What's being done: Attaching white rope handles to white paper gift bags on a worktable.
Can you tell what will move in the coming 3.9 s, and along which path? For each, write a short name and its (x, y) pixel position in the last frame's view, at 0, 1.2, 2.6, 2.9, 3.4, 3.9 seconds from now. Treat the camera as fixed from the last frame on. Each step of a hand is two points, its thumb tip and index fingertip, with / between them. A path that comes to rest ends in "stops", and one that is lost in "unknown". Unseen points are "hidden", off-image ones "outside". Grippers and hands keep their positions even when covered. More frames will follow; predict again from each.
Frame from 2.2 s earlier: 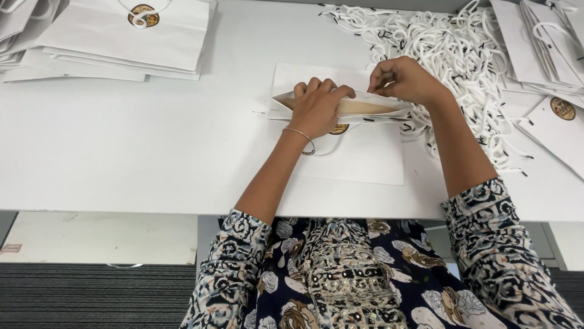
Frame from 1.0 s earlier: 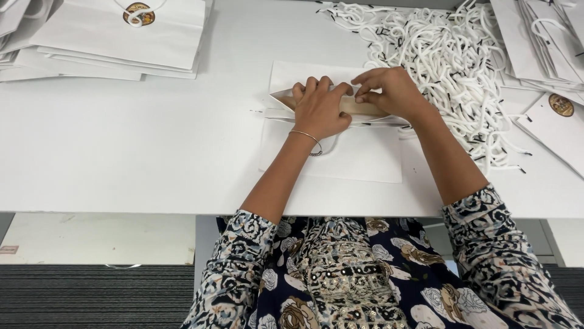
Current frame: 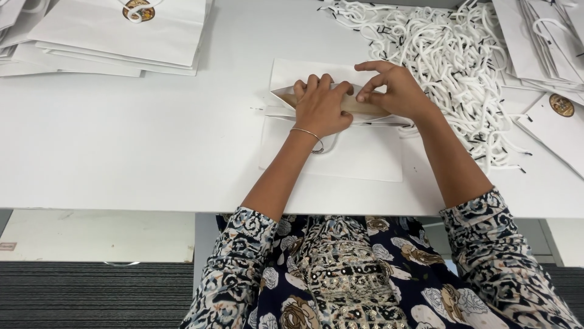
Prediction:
white paper gift bag with round logo: (335, 125) (332, 125) (145, 16) (125, 6) stops
white rope handle with black tips: (361, 92) (377, 81) hidden hidden hidden hidden
left hand: (342, 117)/(348, 95) (339, 113)/(343, 99) (148, 29)/(127, 33) (201, 38)/(110, 40) (222, 59)/(140, 38) (388, 164)/(386, 127)
right hand: (361, 97)/(359, 95) (381, 66)/(378, 69) (371, 70)/(372, 66) (359, 73)/(361, 66) (353, 79)/(358, 70) (491, 48)/(495, 40)

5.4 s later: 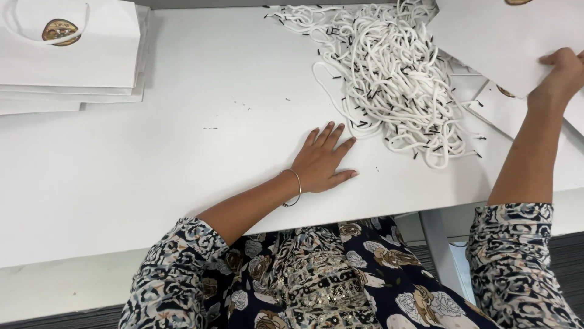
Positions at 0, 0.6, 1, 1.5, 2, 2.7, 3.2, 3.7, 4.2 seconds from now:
white paper gift bag with round logo: (511, 38) (346, 94) (296, 157) (297, 155) (297, 154) (298, 152) (292, 152) (291, 144) (292, 144)
white rope handle with black tips: hidden hidden hidden hidden (402, 29) (314, 150) (313, 150) (322, 160) (319, 146)
left hand: (355, 173)/(352, 139) (253, 73)/(226, 51) (278, 166)/(267, 114) (281, 156)/(272, 116) (283, 150)/(271, 116) (259, 130)/(275, 117) (257, 152)/(246, 119) (258, 123)/(256, 119) (257, 125)/(258, 115)
right hand: (547, 58)/(554, 44) (423, 107)/(416, 86) (366, 147)/(374, 157) (388, 71)/(401, 73) (413, 6)/(405, 18) (350, 127)/(353, 113) (284, 206)/(283, 200) (292, 193)/(285, 189) (272, 123)/(272, 119)

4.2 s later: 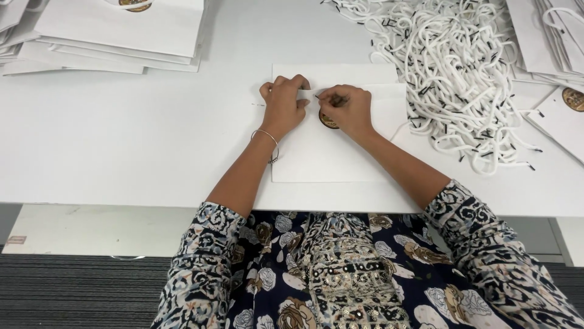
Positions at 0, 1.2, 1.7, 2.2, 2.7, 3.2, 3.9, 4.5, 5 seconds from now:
white rope handle with black tips: (365, 133) (359, 132) (353, 133) (352, 130) (353, 131) (361, 111) (361, 145) (359, 147) (365, 142)
left hand: (303, 103)/(307, 94) (309, 105)/(308, 104) (305, 102)/(306, 105) (306, 104)/(307, 101) (318, 110)/(330, 89) (350, 129)/(333, 86) (370, 163)/(348, 85) (370, 163)/(358, 102) (369, 150)/(353, 88)
right hand: (320, 103)/(321, 99) (310, 108)/(314, 95) (318, 106)/(318, 97) (323, 115)/(328, 111) (342, 97)/(345, 105) (396, 59)/(398, 81) (387, 72)/(389, 70) (335, 119)/(332, 104) (369, 100)/(369, 98)

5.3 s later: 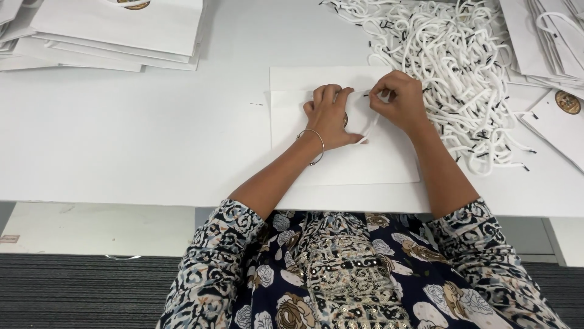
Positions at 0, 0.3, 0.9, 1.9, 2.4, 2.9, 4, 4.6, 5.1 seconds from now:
white rope handle with black tips: (361, 140) (361, 139) (362, 138) (356, 140) (358, 145) (356, 147) (362, 149) (349, 142) (349, 142)
left hand: (362, 143)/(349, 91) (362, 143)/(348, 93) (360, 141)/(347, 94) (349, 120)/(349, 112) (346, 118)/(348, 119) (346, 118)/(348, 119) (341, 115)/(347, 115) (344, 115)/(344, 115) (343, 118)/(336, 94)
right hand: (371, 98)/(372, 93) (369, 97)/(374, 95) (367, 101)/(372, 99) (366, 109)/(365, 95) (370, 103)/(374, 99) (373, 93)/(376, 93) (380, 131)/(382, 130) (368, 118)/(368, 84) (370, 112)/(373, 106)

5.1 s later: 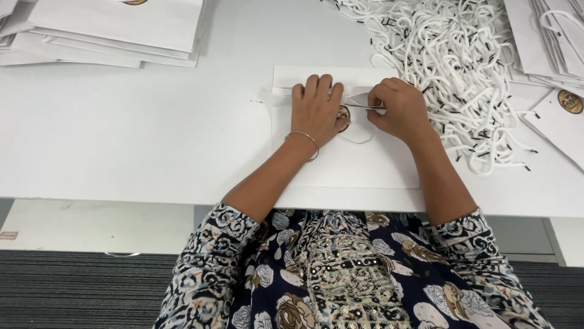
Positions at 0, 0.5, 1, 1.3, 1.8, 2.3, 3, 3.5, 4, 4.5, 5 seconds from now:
white paper gift bag with round logo: (344, 128) (335, 115) (334, 115) (334, 114) (334, 114) (338, 116) (337, 118) (334, 120) (336, 121) stops
white rope handle with black tips: hidden hidden hidden hidden hidden (398, 25) (338, 70) (333, 78) (341, 80) stops
left hand: (344, 116)/(338, 92) (319, 90)/(321, 92) (303, 75)/(292, 88) (294, 91)/(292, 88) (290, 97)/(291, 85) (294, 101)/(294, 87) (296, 106)/(295, 100) (299, 108)/(298, 104) (299, 109)/(300, 104) stops
right hand: (372, 110)/(375, 104) (357, 114)/(367, 106) (348, 108)/(356, 109) (350, 110)/(358, 109) (453, 60)/(461, 52) (408, 7)/(403, 21) (351, 64)/(353, 46) (311, 83)/(310, 79) (314, 78)/(312, 77) (316, 92)/(309, 88) (318, 81)/(316, 82)

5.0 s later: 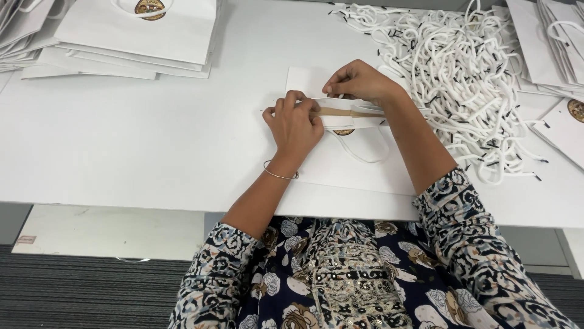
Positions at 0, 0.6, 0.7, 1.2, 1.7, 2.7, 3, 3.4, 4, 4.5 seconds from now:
white rope handle with black tips: (349, 93) (346, 94) (345, 93) (347, 94) (344, 97) (368, 51) (369, 43) (351, 83) (346, 78) (358, 86)
left hand: (311, 119)/(314, 112) (311, 119)/(315, 113) (311, 119)/(314, 113) (312, 120)/(313, 108) (312, 118)/(315, 111) (340, 119)/(347, 107) (339, 123)/(355, 104) (345, 126)/(362, 110) (345, 134)/(368, 108) (346, 136)/(362, 121)
right hand: (328, 91)/(326, 92) (329, 103)/(321, 100) (328, 101)/(321, 97) (327, 107)/(324, 102) (328, 105)/(327, 103) (375, 47)/(376, 46) (382, 54)/(375, 36) (375, 82)/(377, 63) (368, 88)/(373, 87) (388, 96)/(383, 82)

